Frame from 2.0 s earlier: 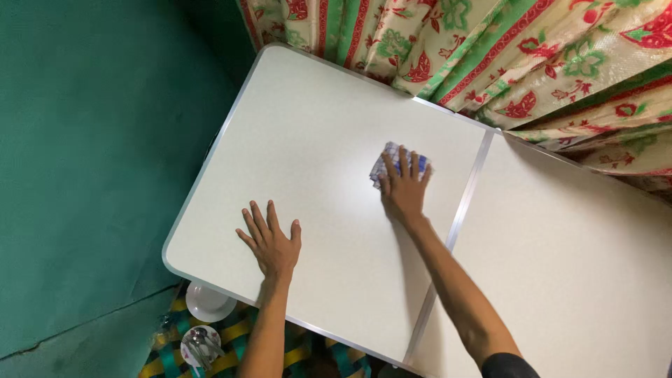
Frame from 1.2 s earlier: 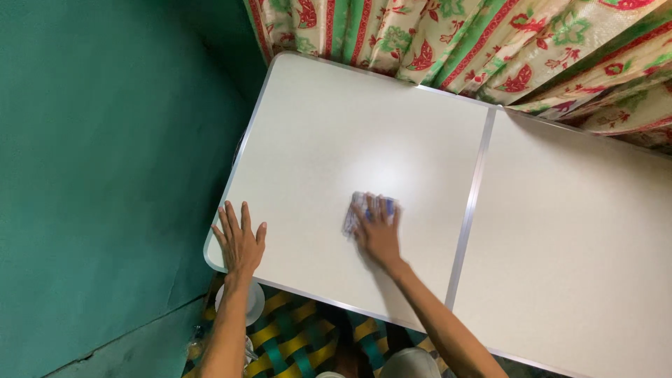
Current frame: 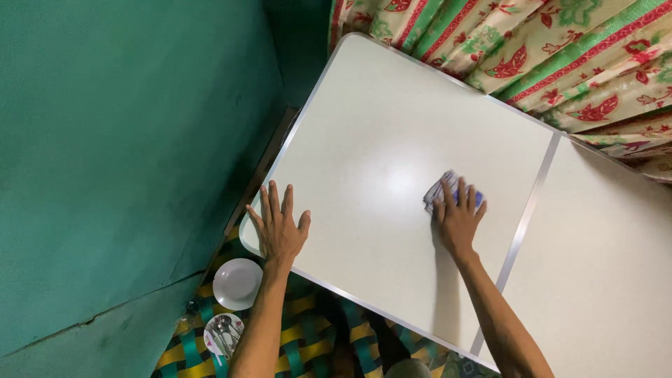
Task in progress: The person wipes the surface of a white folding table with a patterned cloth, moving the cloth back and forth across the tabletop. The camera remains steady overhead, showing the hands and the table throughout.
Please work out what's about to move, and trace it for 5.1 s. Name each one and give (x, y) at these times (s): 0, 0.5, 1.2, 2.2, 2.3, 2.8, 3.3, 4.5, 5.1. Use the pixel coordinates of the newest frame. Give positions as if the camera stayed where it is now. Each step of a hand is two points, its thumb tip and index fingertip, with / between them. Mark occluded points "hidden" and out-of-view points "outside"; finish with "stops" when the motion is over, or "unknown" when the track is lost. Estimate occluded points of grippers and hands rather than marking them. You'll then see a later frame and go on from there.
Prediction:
blue and white patterned cloth: (453, 194) (366, 256) (338, 256) (341, 172) (338, 153) (342, 200) (328, 219) (342, 81) (393, 88)
left hand: (307, 212)/(289, 186) (312, 214)/(294, 188) (297, 223)/(289, 203) (256, 262)/(236, 232) (253, 264)/(233, 237) (237, 237)/(222, 217) (274, 200)/(262, 181) (273, 207)/(256, 189) (277, 199)/(260, 181)
right hand: (436, 199)/(442, 180) (356, 279)/(345, 260) (333, 279)/(320, 255) (332, 190)/(325, 170) (324, 167)/(322, 145) (334, 218)/(329, 205) (323, 243)/(307, 225) (327, 99)/(326, 76) (374, 98)/(378, 77)

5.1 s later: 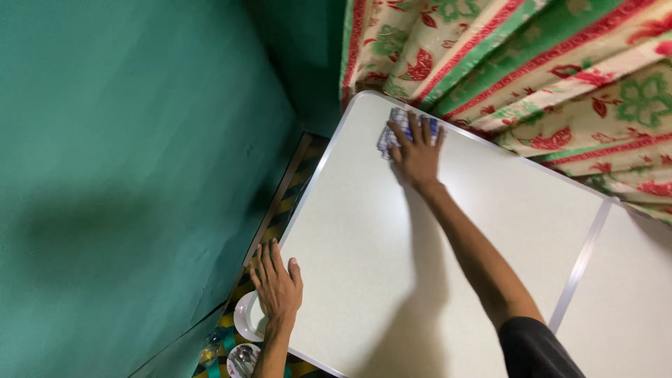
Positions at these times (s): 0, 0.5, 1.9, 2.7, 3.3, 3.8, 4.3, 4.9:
blue and white patterned cloth: (407, 132) (384, 246) (411, 191) (441, 240) (424, 259) (482, 179) (552, 206) (409, 193)
left hand: (292, 259)/(274, 241) (309, 260)/(292, 235) (323, 254)/(307, 225) (327, 234)/(316, 208) (348, 218)/(327, 197) (363, 218)/(338, 194) (368, 219)/(343, 196) (365, 226)/(342, 201)
right hand: (388, 144)/(391, 121) (378, 269)/(368, 249) (394, 203)/(397, 181) (429, 256)/(425, 236) (411, 279)/(406, 256) (461, 185)/(466, 163) (530, 211)/(544, 191) (396, 213)/(394, 192)

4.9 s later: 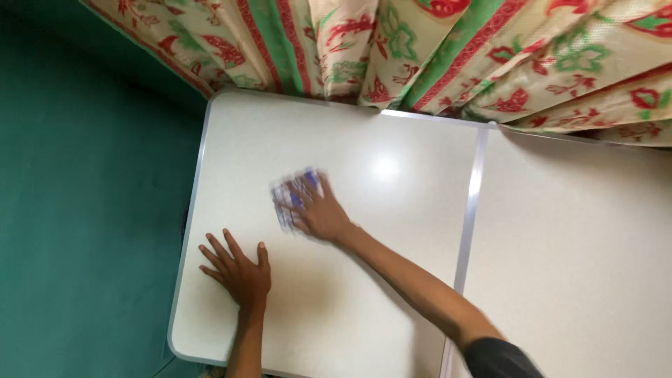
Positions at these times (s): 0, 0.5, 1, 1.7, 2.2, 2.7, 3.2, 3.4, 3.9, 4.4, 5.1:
blue and white patterned cloth: (299, 198) (404, 168) (450, 285) (486, 364) outside (548, 276) (606, 301) (589, 266) (561, 254) (512, 291) (510, 241)
left hand: (263, 247)/(225, 231) (256, 247)/(221, 234) (279, 302)/(263, 276) (332, 335)/(315, 305) (341, 334)/(321, 307) (438, 293)/(417, 265) (438, 288)/(420, 261) (436, 287)/(418, 260) (438, 290)/(424, 264) stops
right hand: (292, 223)/(282, 203) (384, 177)/(386, 157) (427, 295)/(431, 268) (456, 364)/(470, 338) outside/(450, 377) (518, 285)/(526, 260) (584, 306)/(591, 282) (566, 267)/(574, 246) (542, 263)/(547, 236) (496, 309)/(487, 284) (490, 254)/(490, 224)

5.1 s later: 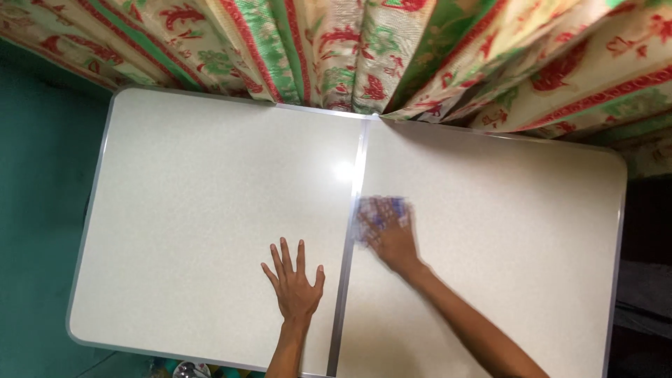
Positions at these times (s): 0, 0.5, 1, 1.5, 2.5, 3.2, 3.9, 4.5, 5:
blue and white patterned cloth: (381, 218) (356, 193) (457, 241) (464, 338) (445, 344) (516, 343) (508, 324) (483, 288) (554, 277)
left hand: (320, 266)/(300, 241) (320, 270)/(301, 245) (331, 278)/(298, 248) (317, 310)/(298, 277) (360, 336)/(340, 302) (407, 344)/(378, 315) (415, 354)/(373, 320) (410, 360)/(373, 322) (403, 356)/(371, 320)
right hand: (364, 232)/(364, 205) (341, 206)/(334, 186) (435, 245)/(445, 226) (440, 341)/(451, 318) (420, 352)/(420, 326) (493, 348)/(514, 317) (491, 331)/(494, 300) (474, 303)/(469, 282) (531, 278)/(539, 256)

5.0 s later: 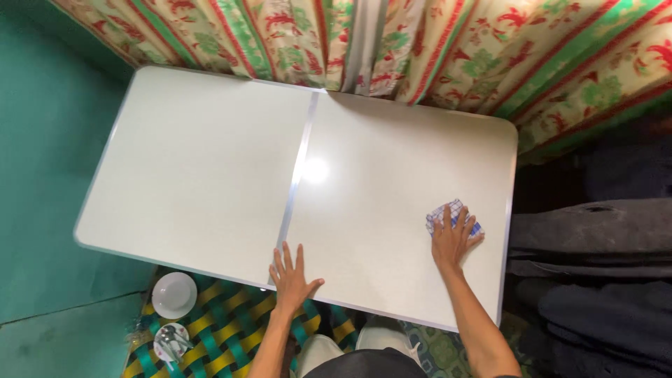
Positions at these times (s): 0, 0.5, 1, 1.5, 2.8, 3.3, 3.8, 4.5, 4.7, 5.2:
blue and white patterned cloth: (453, 220) (376, 251) (316, 259) (314, 224) (348, 167) (377, 140) (316, 183) (329, 160) (342, 109) (372, 152)
left hand: (324, 280)/(299, 244) (291, 282)/(271, 247) (265, 267)/(244, 234) (252, 256)/(243, 233) (257, 203)/(239, 183) (256, 203)/(240, 183) (254, 202)/(236, 181) (257, 203)/(239, 181) stops
right hand: (434, 220)/(443, 204) (361, 260)/(360, 238) (305, 272)/(299, 252) (298, 232)/(309, 211) (332, 180)/(335, 163) (359, 153)/(362, 135) (309, 189)/(302, 182) (317, 168)/(317, 157) (329, 115)/(329, 99) (358, 158)/(361, 142)

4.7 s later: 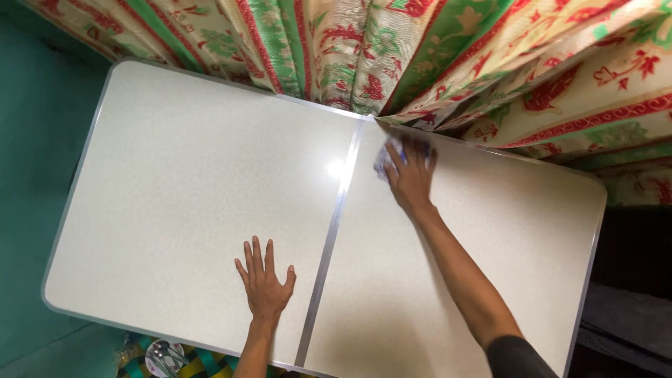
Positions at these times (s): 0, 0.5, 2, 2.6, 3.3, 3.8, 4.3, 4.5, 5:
blue and white patterned cloth: (403, 156) (435, 210) (443, 246) (428, 330) (473, 365) outside (450, 357) outside (487, 352)
left hand: (290, 266)/(269, 241) (292, 264)/(273, 239) (290, 272)/(273, 249) (312, 336)/(298, 305) (315, 340)/(295, 303) (323, 340)/(311, 306) (389, 351)/(358, 300) (400, 347)/(366, 298) (399, 344)/(367, 297)
right hand: (387, 162)/(387, 141) (416, 215)/(420, 195) (417, 254)/(424, 233) (404, 336)/(409, 313) (444, 366)/(458, 338) outside/(407, 374) (429, 356)/(447, 335) outside (468, 354)/(482, 335)

